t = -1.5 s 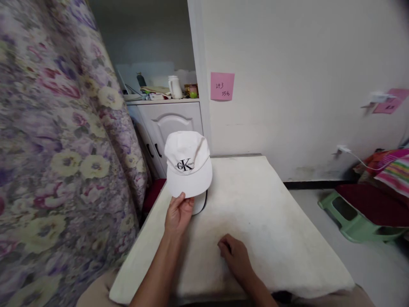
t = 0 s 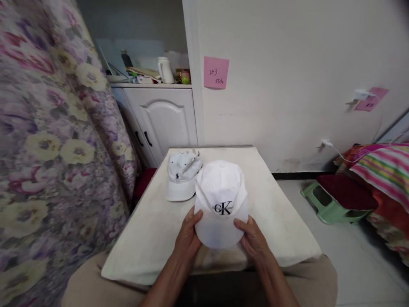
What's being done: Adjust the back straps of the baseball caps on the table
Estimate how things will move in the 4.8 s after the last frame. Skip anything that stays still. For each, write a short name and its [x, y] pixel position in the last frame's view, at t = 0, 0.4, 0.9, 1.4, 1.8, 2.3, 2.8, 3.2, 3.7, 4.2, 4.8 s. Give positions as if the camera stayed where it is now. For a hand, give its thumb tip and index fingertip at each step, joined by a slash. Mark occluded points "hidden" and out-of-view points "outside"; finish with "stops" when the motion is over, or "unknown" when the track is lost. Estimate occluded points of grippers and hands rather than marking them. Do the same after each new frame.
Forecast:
white CK baseball cap: [221, 202] [217, 220] [220, 209] [229, 219] [230, 215] [234, 248] [230, 264] [237, 259] [234, 257] [232, 253] [231, 258]
left hand: [206, 212]/[205, 199] [195, 205]/[196, 197] [188, 186]/[198, 183] [198, 187]/[198, 194] [200, 186]/[202, 191] [210, 214]/[206, 222] [217, 240]/[215, 249] [214, 240]/[217, 246] [216, 239]/[217, 239] [207, 238]/[209, 237] [204, 236]/[205, 235]
right hand: [236, 220]/[232, 209] [239, 229]/[231, 218] [248, 208]/[239, 201] [260, 202]/[250, 194] [262, 196]/[254, 187] [270, 247]/[261, 238] [259, 304]/[253, 291] [256, 246]/[254, 254] [240, 223]/[236, 227] [231, 210]/[231, 223] [220, 221]/[220, 230]

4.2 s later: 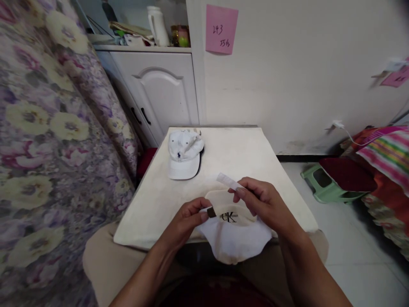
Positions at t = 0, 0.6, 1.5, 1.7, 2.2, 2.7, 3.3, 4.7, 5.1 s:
white CK baseball cap: [235, 229] [232, 232] [232, 233] [232, 232] [229, 236] [228, 237] [229, 237] stops
right hand: [236, 189]/[235, 201] [223, 199]/[223, 207] [231, 208]/[233, 213] [229, 204]/[230, 208] [221, 212]/[222, 216] [221, 211]/[222, 216] [220, 212]/[220, 216] [219, 211]/[221, 214] [219, 210]/[221, 212]

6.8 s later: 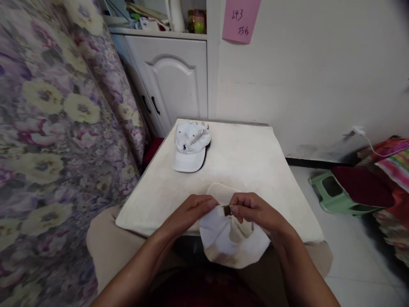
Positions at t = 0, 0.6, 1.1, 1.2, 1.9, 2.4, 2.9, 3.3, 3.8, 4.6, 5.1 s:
white CK baseball cap: [233, 235] [233, 237] [234, 234] [233, 234] [234, 233] [234, 234] [235, 235] [240, 238] [249, 252] [234, 204] [228, 202]
left hand: [219, 204]/[220, 215] [227, 214]/[219, 220] [226, 216]/[219, 223] [227, 216]/[219, 224] [226, 213]/[220, 231] [222, 201]/[223, 227] [232, 215]/[222, 222] [227, 211]/[221, 214] [219, 204]/[228, 202] [219, 167]/[227, 160] [216, 164]/[219, 160]
right hand: [230, 210]/[234, 216] [230, 210]/[234, 219] [232, 214]/[237, 222] [231, 216]/[236, 223] [228, 223]/[228, 220] [229, 223]/[230, 220] [238, 218]/[233, 207] [262, 215]/[259, 214] [273, 186]/[260, 185] [253, 164]/[248, 162] [248, 169]/[243, 164]

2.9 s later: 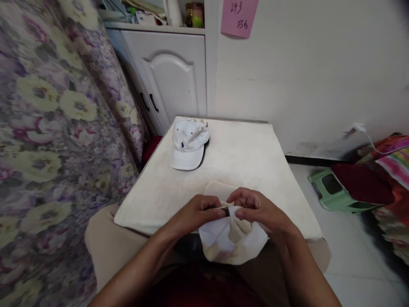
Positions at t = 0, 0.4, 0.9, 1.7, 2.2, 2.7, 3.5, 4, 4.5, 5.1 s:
white CK baseball cap: [232, 233] [237, 236] [244, 251] [231, 202] [226, 200] [226, 203] [225, 203] [224, 205] [225, 208] [226, 209]
left hand: [228, 213]/[219, 220] [223, 210]/[218, 213] [213, 202]/[223, 201] [217, 165]/[225, 158] [214, 162]/[218, 158] [212, 168]/[216, 162] [206, 179]/[214, 177] [209, 178]/[216, 175] [205, 176]/[216, 173] [206, 182]/[212, 175]
right hand: [235, 216]/[230, 206] [259, 213]/[256, 212] [270, 184]/[257, 183] [251, 162]/[246, 160] [246, 167]/[242, 162] [247, 169]/[243, 164] [250, 188]/[245, 185] [248, 191]/[245, 187] [249, 189]/[242, 187] [248, 190]/[242, 187]

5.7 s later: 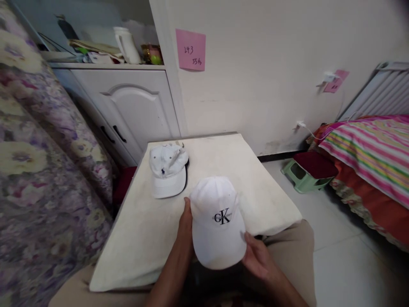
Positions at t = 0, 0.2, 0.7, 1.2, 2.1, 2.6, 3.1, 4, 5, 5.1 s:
white CK baseball cap: [217, 221] [218, 219] [237, 157] [240, 146] [240, 150] stops
pale blue baseball cap: [168, 170] [168, 170] [168, 170] [168, 170] [168, 170] [168, 170] [168, 170] [168, 170] [157, 143] [165, 146]
right hand: [242, 233]/[234, 225] [241, 244]/[239, 230] [252, 173]/[252, 162] [251, 159]/[250, 152] [253, 157]/[253, 157] unknown

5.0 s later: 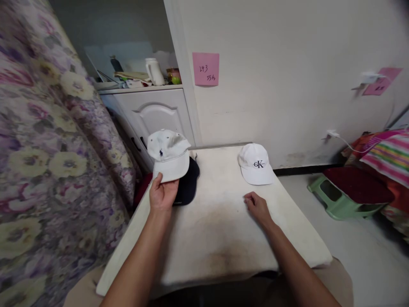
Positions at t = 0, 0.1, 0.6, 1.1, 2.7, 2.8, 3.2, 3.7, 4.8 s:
pale blue baseball cap: [169, 154] [175, 157] [237, 204] [239, 216] [230, 243] [228, 245] [226, 270] [223, 234] [225, 277]
left hand: [162, 173]/[162, 162] [170, 179]/[170, 167] [231, 228]/[231, 210] [208, 211]/[218, 207] [188, 211]/[196, 202] unknown
right hand: [246, 199]/[245, 199] [244, 198]/[243, 198] [254, 194]/[249, 188] [257, 206]/[249, 201] [267, 215]/[255, 205] [268, 220]/[255, 213] [284, 264]/[272, 258] [264, 224]/[258, 218] [273, 291]/[258, 271]

